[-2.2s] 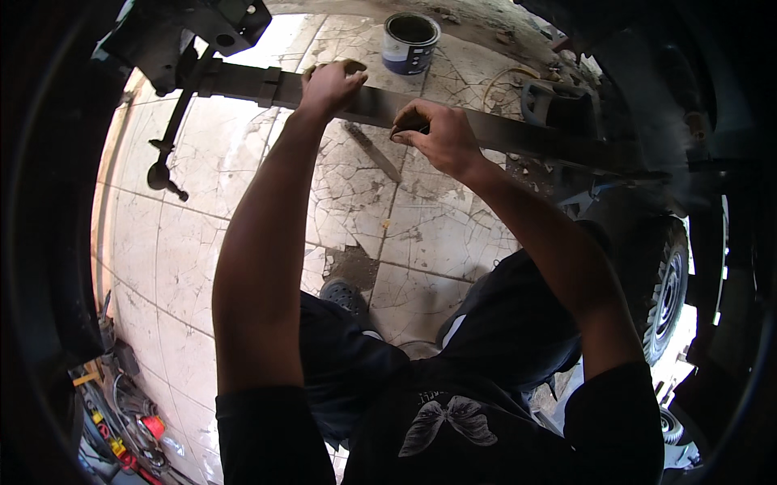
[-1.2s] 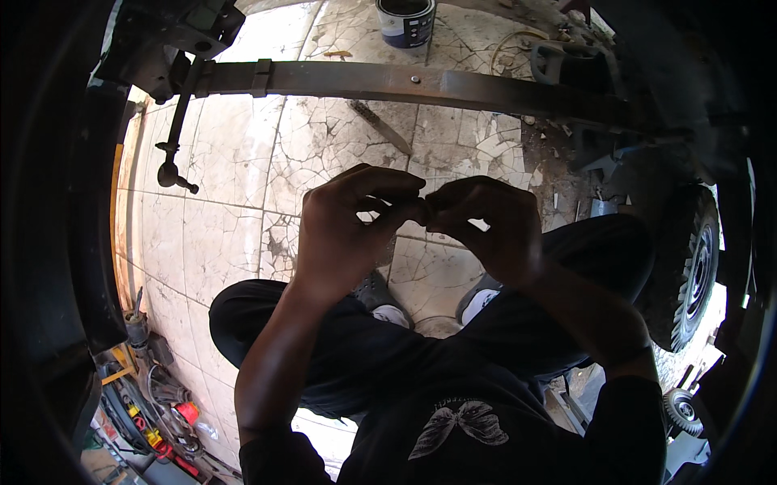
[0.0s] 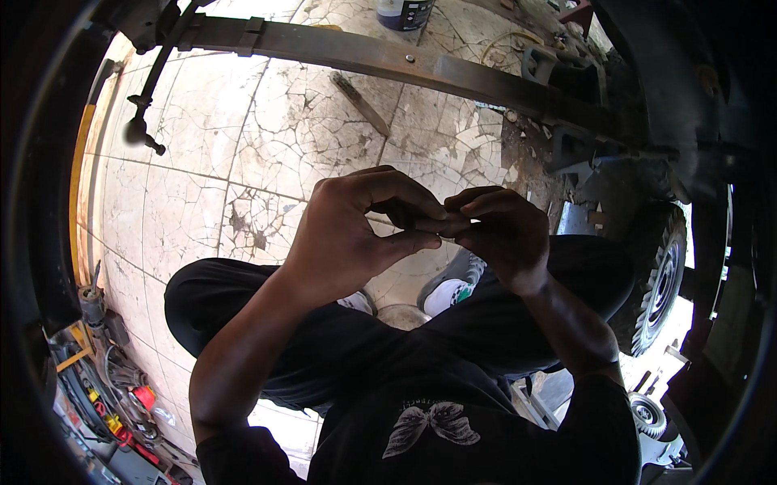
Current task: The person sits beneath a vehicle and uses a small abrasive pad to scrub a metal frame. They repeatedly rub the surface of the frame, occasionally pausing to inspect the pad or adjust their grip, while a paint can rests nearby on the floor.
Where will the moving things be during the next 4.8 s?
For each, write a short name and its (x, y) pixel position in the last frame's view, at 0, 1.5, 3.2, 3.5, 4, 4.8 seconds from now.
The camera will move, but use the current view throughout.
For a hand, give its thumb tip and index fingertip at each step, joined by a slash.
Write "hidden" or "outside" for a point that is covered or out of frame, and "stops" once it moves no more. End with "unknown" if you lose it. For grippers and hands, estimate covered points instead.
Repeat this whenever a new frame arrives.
small brown abrasive pad: (442, 226) (445, 206) (443, 218) (442, 223) (445, 228) (443, 221)
left hand: (430, 247)/(431, 213) (440, 221)/(441, 184) (425, 231)/(431, 203) (431, 231)/(431, 220) (427, 234)/(432, 228) (427, 216)/(435, 211)
right hand: (459, 242)/(463, 207) (455, 228)/(459, 182) (453, 233)/(448, 205) (459, 223)/(453, 204) (461, 234)/(447, 222) (460, 219)/(452, 205)

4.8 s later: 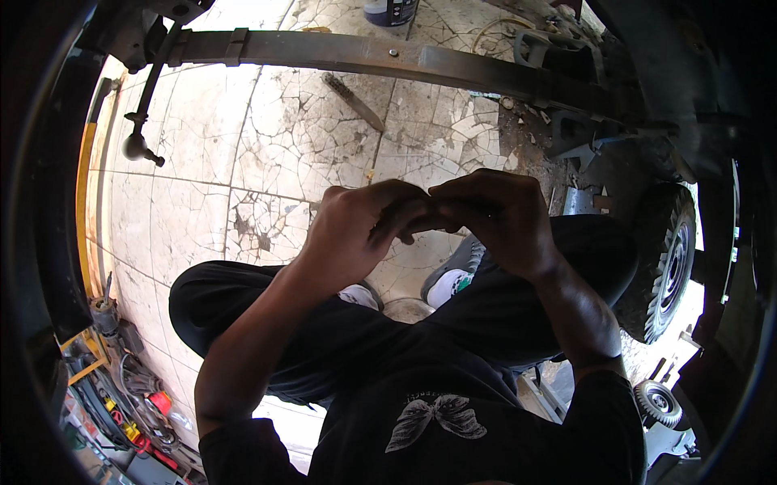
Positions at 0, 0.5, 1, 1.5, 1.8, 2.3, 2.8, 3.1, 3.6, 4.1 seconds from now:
small brown abrasive pad: (430, 211) (422, 185) (415, 185) (384, 151) (372, 140) (381, 154) (394, 162) (394, 168) (409, 155) (420, 142)
left hand: (413, 207)/(422, 201) (402, 176)/(418, 179) (399, 184)/(406, 180) (367, 157)/(372, 140) (363, 150)/(362, 137) (378, 168)/(377, 173) (397, 177)/(390, 177) (397, 181)/(388, 177) (403, 160)/(402, 154) (413, 161)/(416, 152)
right hand: (446, 208)/(437, 194) (453, 188)/(435, 180) (436, 194)/(420, 177) (384, 152)/(370, 147) (379, 142)/(366, 139) (385, 147)/(378, 149) (394, 165)/(390, 160) (391, 178)/(391, 165) (409, 158)/(405, 142) (427, 145)/(411, 125)

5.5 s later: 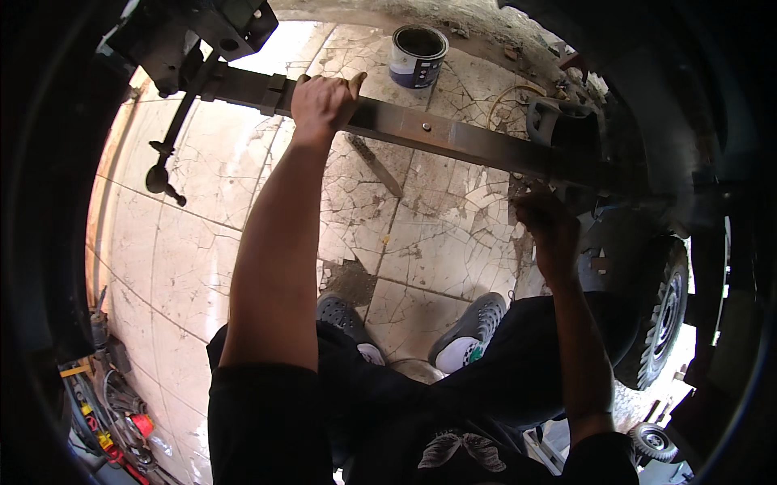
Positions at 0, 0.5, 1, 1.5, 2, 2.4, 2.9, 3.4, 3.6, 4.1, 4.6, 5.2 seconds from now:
small brown abrasive pad: (520, 206) (451, 139) (441, 133) (429, 131) (466, 141) (443, 134) (436, 129) (405, 118) (436, 131) (436, 130) (421, 124) (416, 110)
left hand: (353, 79)/(337, 84) (357, 75)/(344, 92) (359, 72)/(349, 89) (356, 75)/(350, 90) (358, 77)/(349, 93) (360, 80)/(351, 90) (358, 80)/(352, 92) (356, 78)/(350, 90) (358, 79)/(351, 93) (363, 73)/(350, 90) (366, 72)/(353, 90) (373, 69)/(352, 94)
right hand: (523, 212)/(520, 204) (444, 143)/(440, 132) (437, 136)/(431, 128) (428, 134)/(419, 127) (460, 142)/(453, 134) (434, 135)/(426, 129) (426, 133)/(419, 128) (400, 126)/(395, 120) (428, 136)/(423, 129) (424, 133)/(422, 126) (411, 128)/(409, 121) (408, 111)/(409, 105)

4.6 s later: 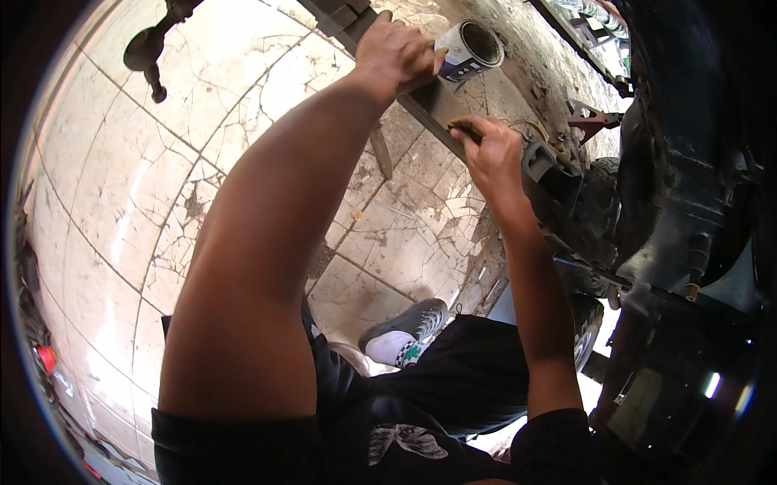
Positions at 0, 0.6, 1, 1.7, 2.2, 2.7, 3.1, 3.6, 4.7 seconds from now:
small brown abrasive pad: (466, 131) (467, 114) (468, 112) (460, 126) (494, 141) (467, 110) (460, 118) (454, 123) (503, 160)
right hand: (455, 129)/(455, 121) (459, 111)/(461, 105) (462, 111)/(463, 107) (452, 119)/(453, 113) (479, 133)/(485, 121) (461, 112)/(459, 104) (458, 115)/(455, 110) (452, 119)/(450, 114) (492, 159)/(494, 148)

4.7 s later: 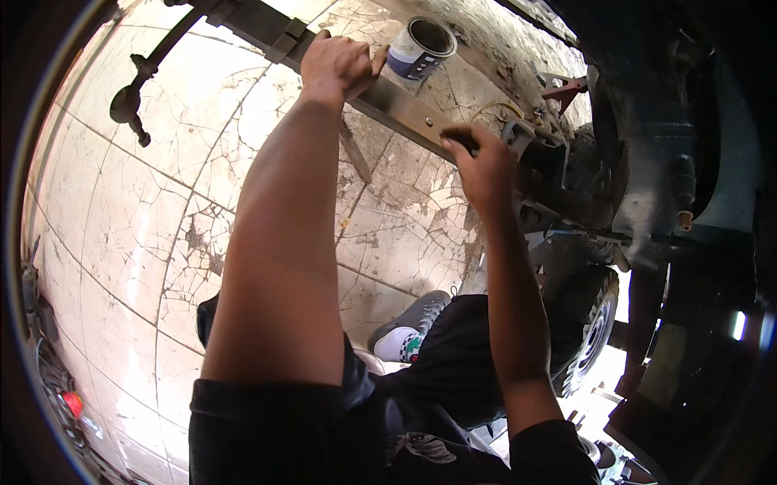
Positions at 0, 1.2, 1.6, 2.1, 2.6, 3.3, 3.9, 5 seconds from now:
small brown abrasive pad: (460, 139) (418, 108) (418, 107) (422, 96) (425, 101) (421, 122) (414, 102) (421, 101)
left hand: (385, 49)/(356, 65) (378, 51)/(358, 69) (384, 52)/(360, 68) (391, 52)/(363, 71) (406, 58)/(369, 70) (398, 53)/(368, 53) (394, 52)/(365, 59) (389, 58)/(360, 71)
right hand: (450, 141)/(450, 130) (412, 109)/(409, 102) (412, 111)/(410, 105) (413, 101)/(411, 94) (419, 108)/(419, 99) (412, 122)/(411, 114) (415, 106)/(409, 98) (411, 107)/(412, 101)

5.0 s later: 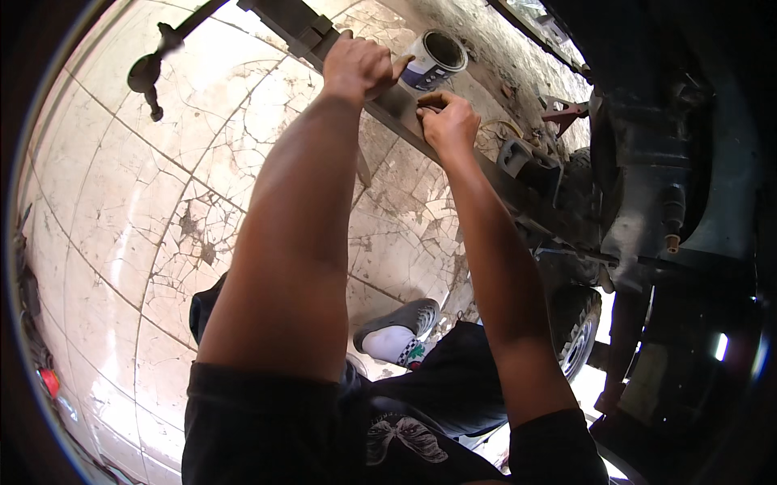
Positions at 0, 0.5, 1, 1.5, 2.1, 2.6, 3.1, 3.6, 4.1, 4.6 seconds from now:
small brown abrasive pad: (431, 107) (426, 99) (420, 117) (414, 133) (347, 232) (304, 217) (446, 204) (439, 221) (473, 166) (456, 222)
left hand: (405, 62)/(375, 71) (379, 62)/(370, 60) (384, 55)/(370, 68) (385, 55)/(366, 70) (379, 75)/(376, 71) (324, 230)/(310, 179) (450, 197)/(462, 178) (435, 230)/(458, 204) (450, 155)/(457, 131) (408, 257)/(417, 217)
right hand: (421, 111)/(422, 106) (416, 106)/(417, 99) (415, 116)/(416, 109) (401, 143)/(409, 124) (339, 230)/(346, 220) (310, 203)/(310, 184) (451, 197)/(438, 185) (438, 200)/(432, 205) (495, 173)/(493, 168) (472, 218)/(469, 219)

